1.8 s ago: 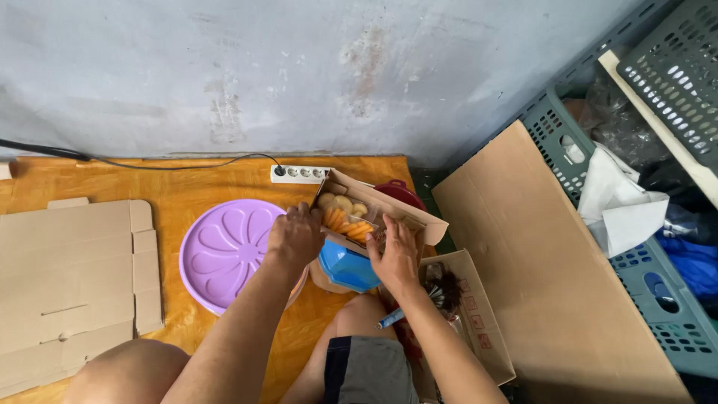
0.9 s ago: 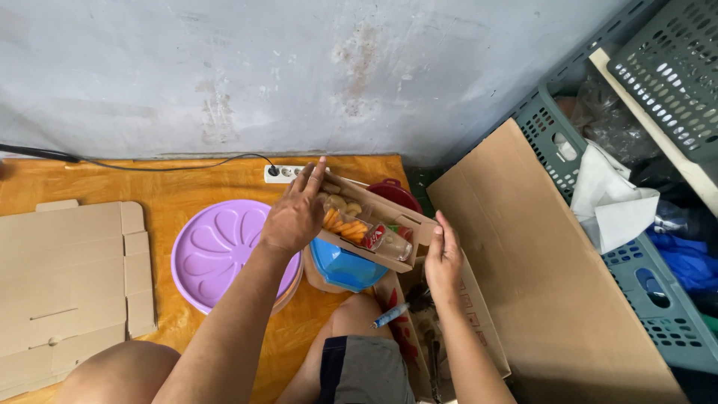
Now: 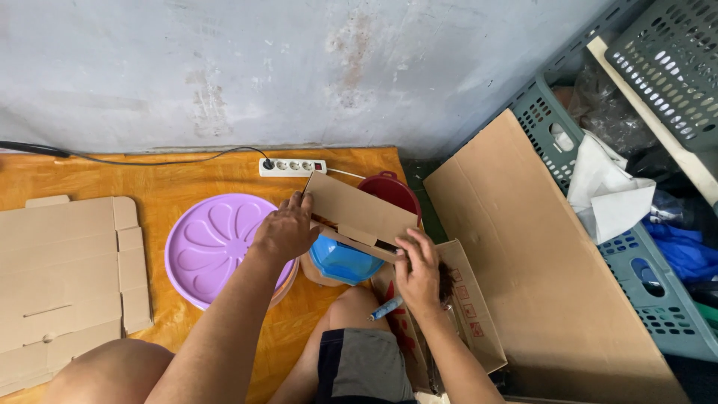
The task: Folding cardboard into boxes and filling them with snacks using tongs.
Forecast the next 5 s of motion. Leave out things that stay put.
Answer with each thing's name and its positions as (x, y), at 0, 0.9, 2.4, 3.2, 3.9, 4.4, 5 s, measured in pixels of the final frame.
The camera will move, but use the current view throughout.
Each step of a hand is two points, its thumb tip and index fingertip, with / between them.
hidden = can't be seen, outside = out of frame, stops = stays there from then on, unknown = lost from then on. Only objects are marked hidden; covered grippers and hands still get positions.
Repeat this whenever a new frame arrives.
brown cardboard snack box: (360, 217) (361, 213) (380, 212) (42, 217) outside outside outside
left hand: (319, 229)/(305, 197) (327, 227)/(304, 198) (337, 196)/(305, 178) outside outside outside (61, 320)/(49, 333)
right hand: (399, 249)/(395, 241) (356, 237)/(359, 235) (392, 232)/(422, 206) (276, 280)/(254, 276) (287, 337)/(284, 338) (297, 360)/(297, 353) (302, 359)/(306, 356)

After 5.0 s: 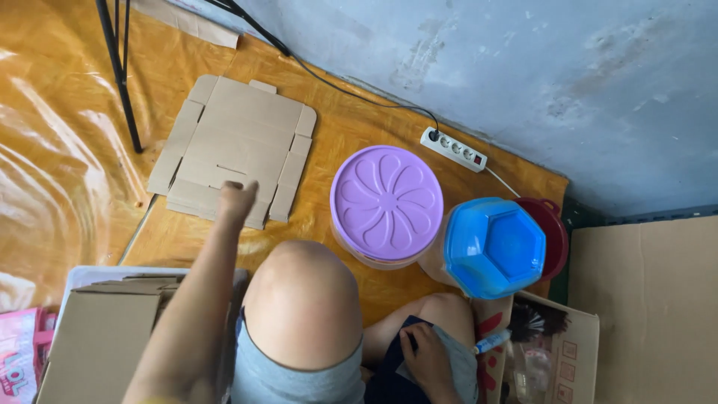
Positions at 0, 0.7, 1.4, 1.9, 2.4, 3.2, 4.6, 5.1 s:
foldable brown cardboard box blank: (236, 149) (233, 148) (233, 151) (275, 142) (336, 129) (553, 215) (473, 91) (463, 101)
feather duster with blue handle: (522, 329) (522, 329) (522, 329) (522, 329) (522, 329) (522, 329) (537, 348) (579, 230)
left hand: (254, 185)/(241, 189) (285, 211)/(266, 205) (261, 197)/(254, 199) unknown
right hand: (403, 336)/(405, 335) (398, 333)/(400, 334) (401, 338)/(404, 341) (402, 341)/(405, 340) (432, 350)/(539, 309) (628, 328)/(623, 306) (501, 346)/(497, 344) (521, 309)/(514, 292)

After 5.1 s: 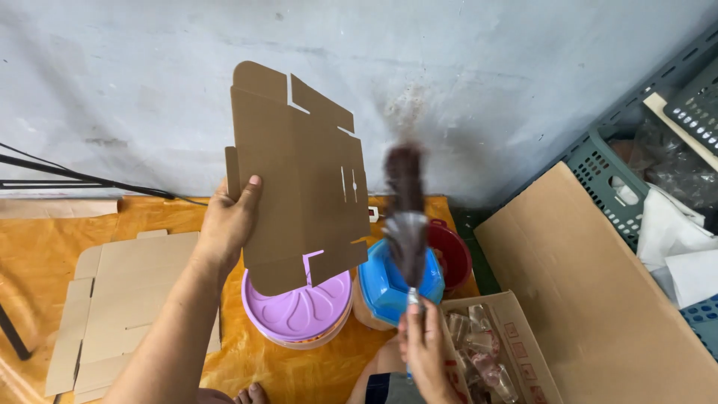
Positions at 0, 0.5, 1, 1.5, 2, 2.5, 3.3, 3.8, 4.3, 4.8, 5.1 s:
foldable brown cardboard box blank: (301, 180) (293, 173) (346, 177) (278, 203) (283, 199) (343, 148) (323, 159) (369, 184) (337, 269) (356, 275) (361, 282)
feather duster with blue handle: (406, 230) (365, 185) (436, 216) (360, 194) (312, 182) (463, 279) (467, 320) (467, 320) hidden hidden hidden
left hand: (253, 182)/(261, 178) (254, 178)/(260, 168) (270, 213)/(298, 191) (238, 197)/(258, 185) (230, 173)/(247, 158) (219, 168)/(212, 169) (259, 183)/(259, 177) (294, 249)/(310, 201) (222, 173)/(247, 170) (281, 207)/(306, 184) (281, 213)/(304, 194)
right hand: (413, 308)/(408, 297) (367, 282)/(359, 276) (428, 273)/(414, 268) (387, 298)/(371, 282) (368, 283)/(361, 306) (437, 326)/(424, 325) (444, 343)/(423, 349) (430, 264)/(416, 259) (461, 269)/(446, 260) (484, 259)/(452, 248) (483, 257)/(455, 247)

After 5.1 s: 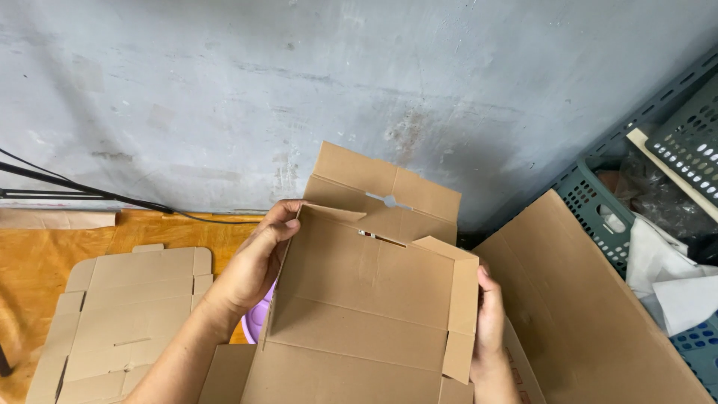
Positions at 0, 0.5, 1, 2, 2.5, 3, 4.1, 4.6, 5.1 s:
foldable brown cardboard box blank: (365, 297) (367, 298) (376, 301) (361, 310) (363, 329) (370, 290) (396, 244) (394, 242) (389, 251)
left hand: (291, 229)/(314, 212) (294, 228)/(312, 214) (302, 227)/(304, 175) (300, 218)/(312, 199) (320, 252)/(311, 235) (329, 229)/(325, 214) (304, 223)/(328, 217) (297, 219)/(311, 226) (291, 213)/(305, 212)
right hand: (481, 276)/(455, 266) (488, 276)/(461, 263) (488, 274)/(482, 240) (476, 274)/(453, 255) (452, 266)/(444, 256) (458, 254)/(472, 221) (486, 289)/(465, 267) (496, 278)/(461, 270) (517, 289)/(472, 259)

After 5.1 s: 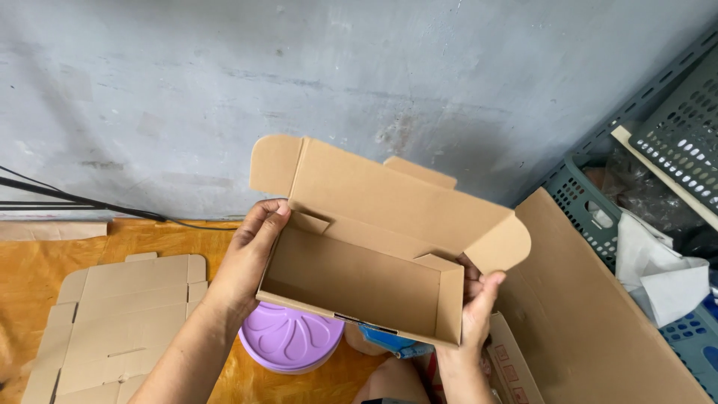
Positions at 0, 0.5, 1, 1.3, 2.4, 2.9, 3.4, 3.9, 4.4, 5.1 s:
foldable brown cardboard box blank: (376, 247) (369, 250) (370, 246) (369, 250) (320, 268) (301, 283) (302, 293) (290, 293) stops
left hand: (279, 213)/(294, 212) (224, 198)/(281, 214) (280, 211)/(295, 211) (284, 218)/(291, 187) (259, 233)/(262, 226) (258, 257)/(238, 251) (272, 278)/(249, 269) (299, 273)/(290, 245) (352, 308)/(346, 275) (340, 310)/(341, 279)
right hand: (503, 282)/(460, 254) (494, 273)/(469, 255) (478, 257)/(473, 257) (474, 262)/(464, 257) (416, 251)/(392, 249) (382, 265)/(364, 267) (370, 290)/(372, 296) outside (461, 398)/(461, 389) (493, 387)/(491, 399)

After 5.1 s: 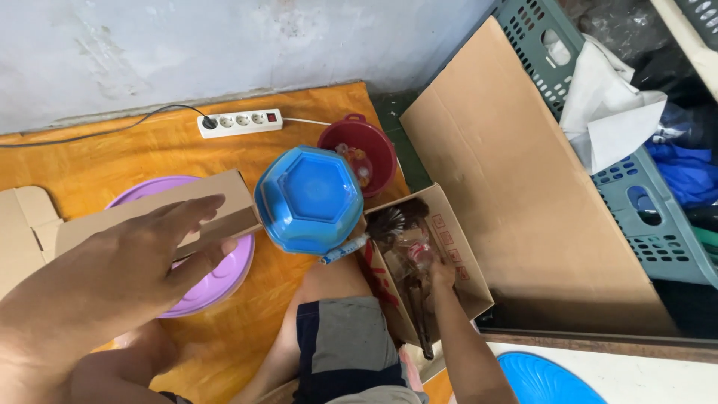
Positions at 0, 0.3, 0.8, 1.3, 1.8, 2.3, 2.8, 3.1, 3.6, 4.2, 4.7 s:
sealed Vit water cup: (422, 257) (426, 251) (358, 209) (343, 189) (343, 204) (340, 206) (335, 211) (335, 210) (339, 212) (331, 223) (329, 229)
left hand: (211, 257)/(209, 209) (273, 250)/(268, 204) (346, 259)/(302, 165) (327, 245)/(301, 143) (319, 261)/(298, 149) (329, 277)/(296, 146) (312, 270)/(283, 143) (307, 271)/(287, 145) (313, 270)/(289, 154) (326, 290)/(281, 154) (310, 296)/(276, 151)
right hand: (435, 254)/(432, 262) (442, 258)/(429, 252) (390, 238)/(383, 190) (341, 244)/(369, 188) (356, 253)/(388, 161) (358, 251)/(390, 160) (352, 258)/(389, 163) (353, 260)/(391, 165) (358, 262)/(394, 169) (346, 273)/(389, 180) (341, 280)/(390, 182)

